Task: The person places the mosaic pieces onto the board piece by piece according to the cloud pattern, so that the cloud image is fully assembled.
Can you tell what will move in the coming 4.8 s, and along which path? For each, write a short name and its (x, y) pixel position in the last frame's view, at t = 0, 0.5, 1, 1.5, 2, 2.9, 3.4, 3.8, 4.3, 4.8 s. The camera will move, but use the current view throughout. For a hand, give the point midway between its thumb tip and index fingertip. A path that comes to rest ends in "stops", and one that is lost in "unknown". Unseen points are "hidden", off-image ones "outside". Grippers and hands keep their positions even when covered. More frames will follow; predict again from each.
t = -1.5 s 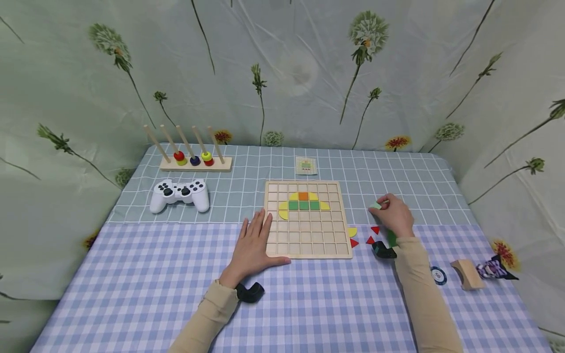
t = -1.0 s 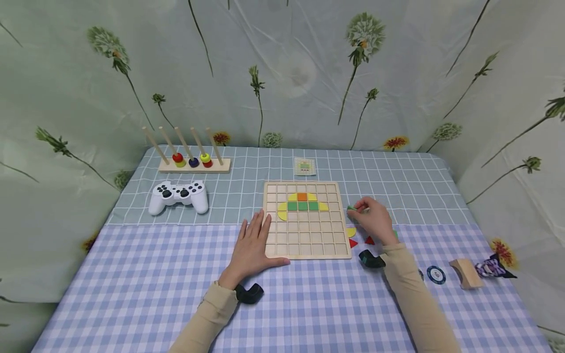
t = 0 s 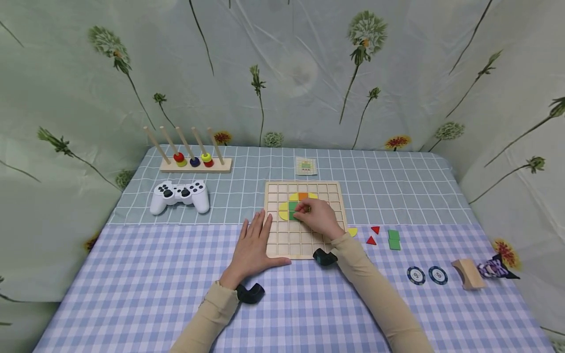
green square tile: (394, 234) (394, 234) (394, 234) (393, 234) (393, 234) (349, 220) (311, 217) (304, 215) stops
right hand: (292, 215) (292, 217) (321, 216) (379, 223) (394, 240) (350, 222) (312, 217) (304, 215) (303, 215) (332, 217)

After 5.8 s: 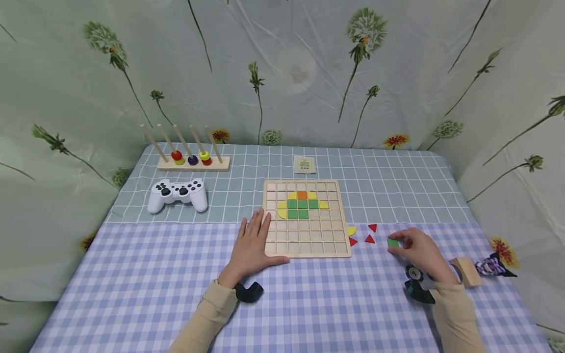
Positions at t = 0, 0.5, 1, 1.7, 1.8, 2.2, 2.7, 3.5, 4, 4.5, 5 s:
green square tile: (394, 243) (393, 243) (357, 228) (314, 213) stops
yellow quarter-circle tile: (351, 230) (351, 230) (351, 230) hidden hidden hidden hidden (351, 231) (354, 230) (356, 231) (337, 217)
right hand: (390, 247) (389, 247) (354, 231) (314, 212) (313, 212) (313, 212) (326, 213) (349, 233) (352, 233) (352, 231) (335, 219)

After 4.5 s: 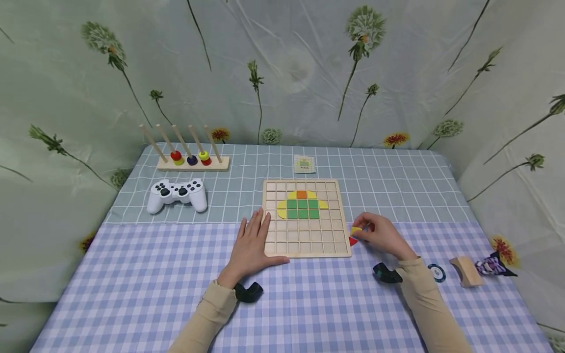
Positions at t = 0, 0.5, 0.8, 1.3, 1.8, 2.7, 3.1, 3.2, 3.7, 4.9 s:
yellow quarter-circle tile: (356, 230) (337, 217) (327, 214) stops
red triangle tile: (352, 241) (352, 241) (352, 241) (352, 241) (352, 241) (353, 235) (342, 226) (330, 226) (293, 225) (294, 227)
right hand: (353, 231) (335, 219) (327, 214) (323, 213) (343, 233) (351, 240) (339, 230) (328, 229) (290, 226) (373, 224)

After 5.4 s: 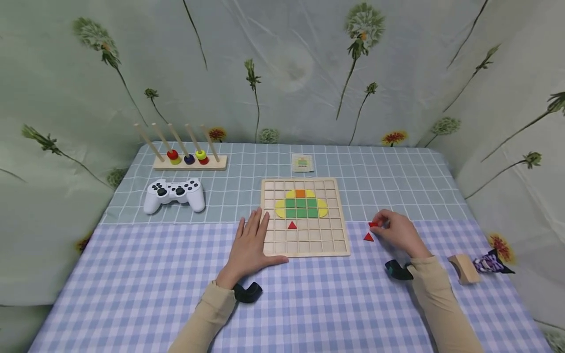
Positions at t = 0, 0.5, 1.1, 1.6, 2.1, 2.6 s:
red triangle tile: (373, 225) (340, 221) (302, 223) stops
right hand: (372, 228) (340, 224) (300, 224) (300, 226) (357, 228) unknown

